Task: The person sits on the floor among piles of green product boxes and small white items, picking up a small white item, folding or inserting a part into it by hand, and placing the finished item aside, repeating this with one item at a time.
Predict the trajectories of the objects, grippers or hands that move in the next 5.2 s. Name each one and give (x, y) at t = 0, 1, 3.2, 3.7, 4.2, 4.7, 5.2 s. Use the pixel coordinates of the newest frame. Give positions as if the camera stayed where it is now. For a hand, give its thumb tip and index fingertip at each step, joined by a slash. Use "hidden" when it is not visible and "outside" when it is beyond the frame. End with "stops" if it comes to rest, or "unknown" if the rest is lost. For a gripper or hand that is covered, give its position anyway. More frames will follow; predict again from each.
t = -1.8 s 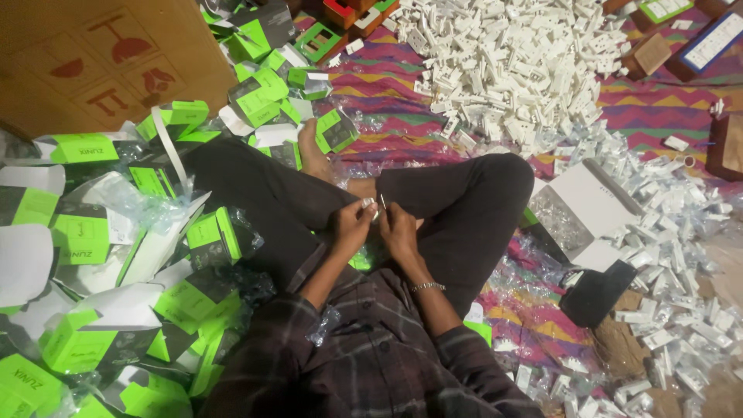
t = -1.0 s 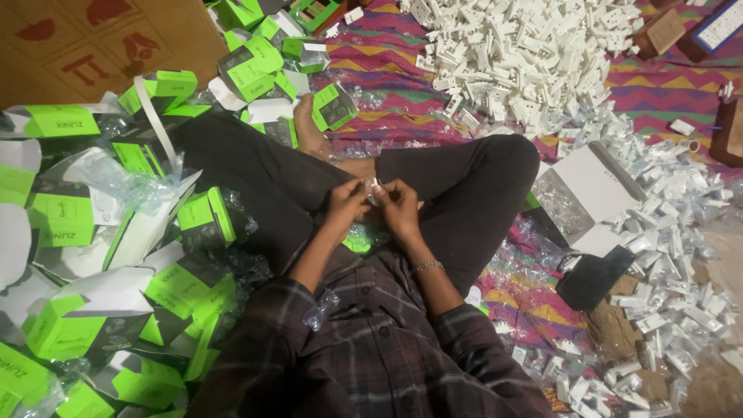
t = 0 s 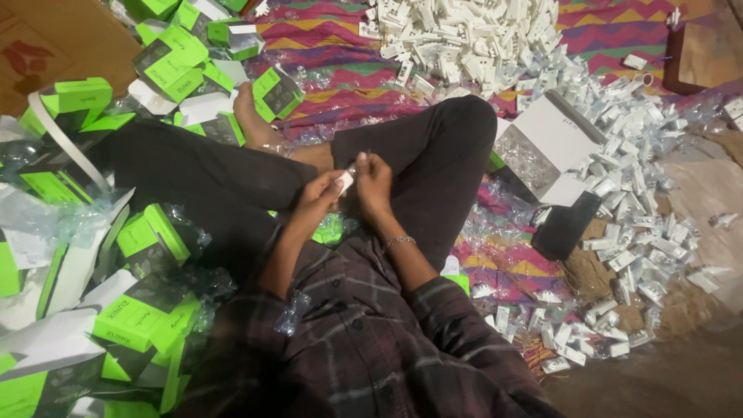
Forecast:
small white switch module: (345, 181) (321, 176) hidden hidden (314, 191) (324, 193) hidden
left hand: (340, 185)/(346, 175) (326, 178)/(322, 163) unknown
right hand: (359, 152)/(353, 161) (338, 171)/(337, 174) unknown

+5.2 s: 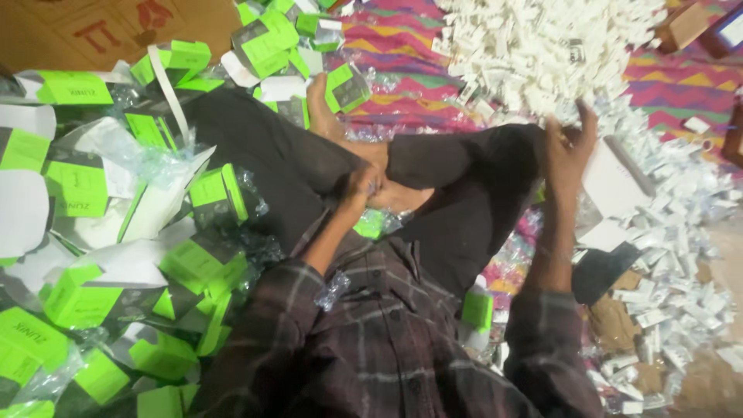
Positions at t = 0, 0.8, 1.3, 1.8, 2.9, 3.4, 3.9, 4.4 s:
small thin screwdriver: hidden (331, 183) (347, 187) (347, 186) hidden hidden hidden hidden
left hand: (377, 169)/(383, 172) (341, 180)/(341, 175) (359, 181)/(357, 176) (358, 180)/(357, 177) (359, 160)/(372, 157) (362, 157)/(375, 157) (359, 159)/(371, 160) (367, 162)/(382, 167)
right hand: (545, 127)/(568, 116) (544, 343)/(557, 349) (566, 345)/(580, 344) (529, 322)/(560, 314) (406, 184)/(412, 157) (381, 195)/(377, 181) (381, 202)/(376, 192) (385, 188)/(389, 183)

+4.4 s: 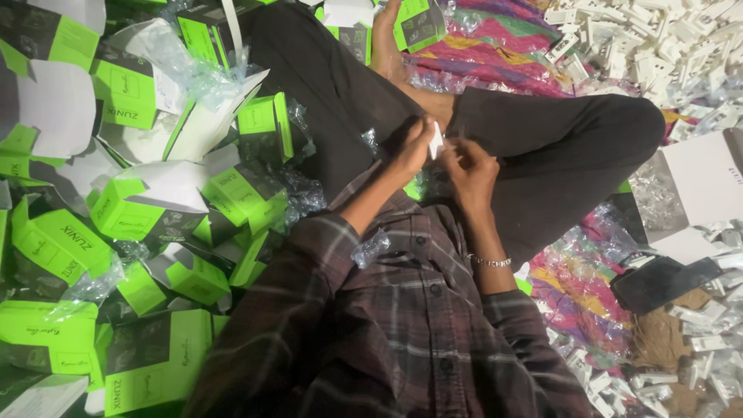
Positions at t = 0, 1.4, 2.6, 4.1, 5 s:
small white switch module: (435, 140) (443, 147) (440, 134) (455, 151) (429, 143)
small thin screwdriver: hidden (477, 132) (467, 139) (500, 127) (506, 135)
clear plastic wrapper: hidden (452, 143) (450, 143) (486, 132) (486, 130)
left hand: (429, 116)/(443, 124) (441, 135)/(451, 130) (439, 135)/(443, 119) (451, 156)/(463, 137) (433, 128)/(442, 133)
right hand: (445, 149)/(451, 145) (464, 140)/(461, 138) (447, 141)/(450, 146) (485, 123)/(475, 136) (483, 127)/(475, 138)

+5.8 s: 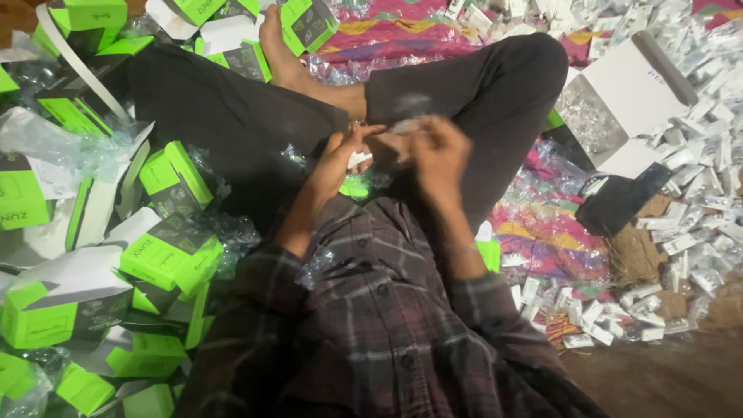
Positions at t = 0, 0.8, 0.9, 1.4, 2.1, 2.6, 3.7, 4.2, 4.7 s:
small white switch module: (359, 159) (353, 135) (350, 128) (419, 97) hidden hidden hidden hidden hidden
clear plastic wrapper: (409, 116) (488, 108) (385, 107) hidden hidden hidden hidden hidden hidden
handful of wrapped white switches: hidden hidden hidden hidden hidden hidden (671, 225) (666, 213) (539, 244)
left hand: (356, 127)/(379, 131) (342, 117)/(357, 114) (334, 112)/(354, 107) (339, 105)/(356, 105) (349, 115)/(359, 114) (349, 123)/(357, 121) (342, 128)/(351, 125) (347, 130)/(354, 126) (339, 132)/(345, 130)
right hand: (426, 138)/(425, 139) (461, 142)/(466, 134) (386, 143)/(396, 132) (438, 103)/(438, 105) (286, 270)/(283, 257) (638, 221)/(648, 230) (638, 215)/(684, 217) (633, 209)/(663, 206) (604, 236)/(600, 235)

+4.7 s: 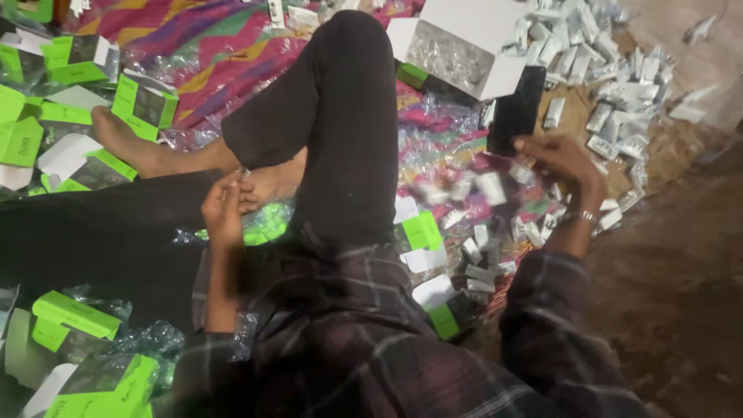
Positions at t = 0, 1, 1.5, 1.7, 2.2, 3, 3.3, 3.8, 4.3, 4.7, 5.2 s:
small white switch module: hidden hidden hidden hidden (249, 184) (240, 172) (244, 174) (236, 173) (249, 183) (236, 171) (252, 176)
small thin screwdriver: hidden hidden hidden hidden hidden hidden hidden hidden (249, 168) (240, 161) (250, 146)
handful of wrapped white switches: (470, 188) (441, 169) stops
left hand: (234, 184)/(242, 177) (249, 179)/(254, 171) (251, 182)/(253, 172) (247, 178)/(247, 167) (229, 166)/(250, 159) (222, 163)/(232, 156) (218, 160)/(235, 152) (211, 159)/(229, 155) (233, 163)/(247, 157) (246, 164)/(247, 163) (239, 166)/(250, 160)
right hand: (525, 149)/(526, 148) (568, 142)/(607, 137) (471, 138)/(478, 124) (419, 122)/(440, 100) (251, 192)/(245, 172) (261, 188)/(246, 167) (260, 191)/(240, 172) (273, 198)/(254, 187) (254, 185)/(249, 173) (249, 177)/(253, 168) (256, 163)/(262, 163)

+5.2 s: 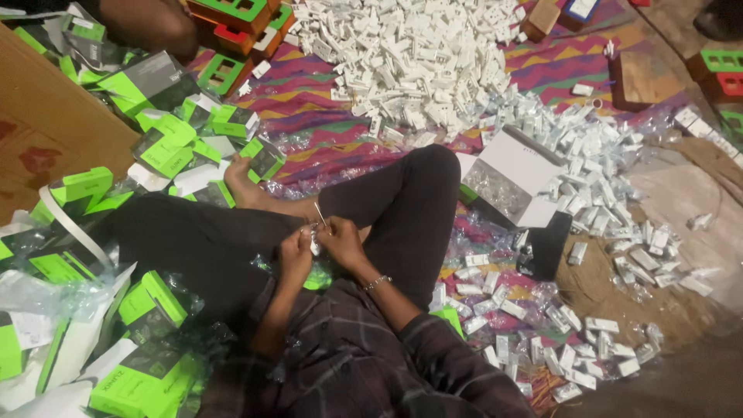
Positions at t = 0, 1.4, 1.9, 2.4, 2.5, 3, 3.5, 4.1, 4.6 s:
small white switch module: (312, 240) (303, 234) (300, 234) (310, 238) (312, 237) (316, 236) (323, 233) (331, 238) (324, 229)
small thin screwdriver: (320, 216) (320, 230) (319, 232) hidden hidden hidden (338, 218) (344, 210) (346, 212)
left hand: (308, 229)/(316, 228) (307, 235)/(302, 225) (303, 231)/(302, 222) (310, 239)/(305, 223) (312, 240)/(307, 224) (315, 238)/(312, 222) (331, 234)/(323, 215) (333, 241)/(331, 224) (322, 231)/(320, 222)
right hand: (320, 231)/(324, 232) (317, 241)/(322, 240) (312, 240)/(311, 228) (441, 228)/(445, 226) (525, 225)/(529, 226) (390, 228)/(395, 220) (335, 226)/(339, 226) (338, 213)/(341, 226) (338, 221)/(340, 234)

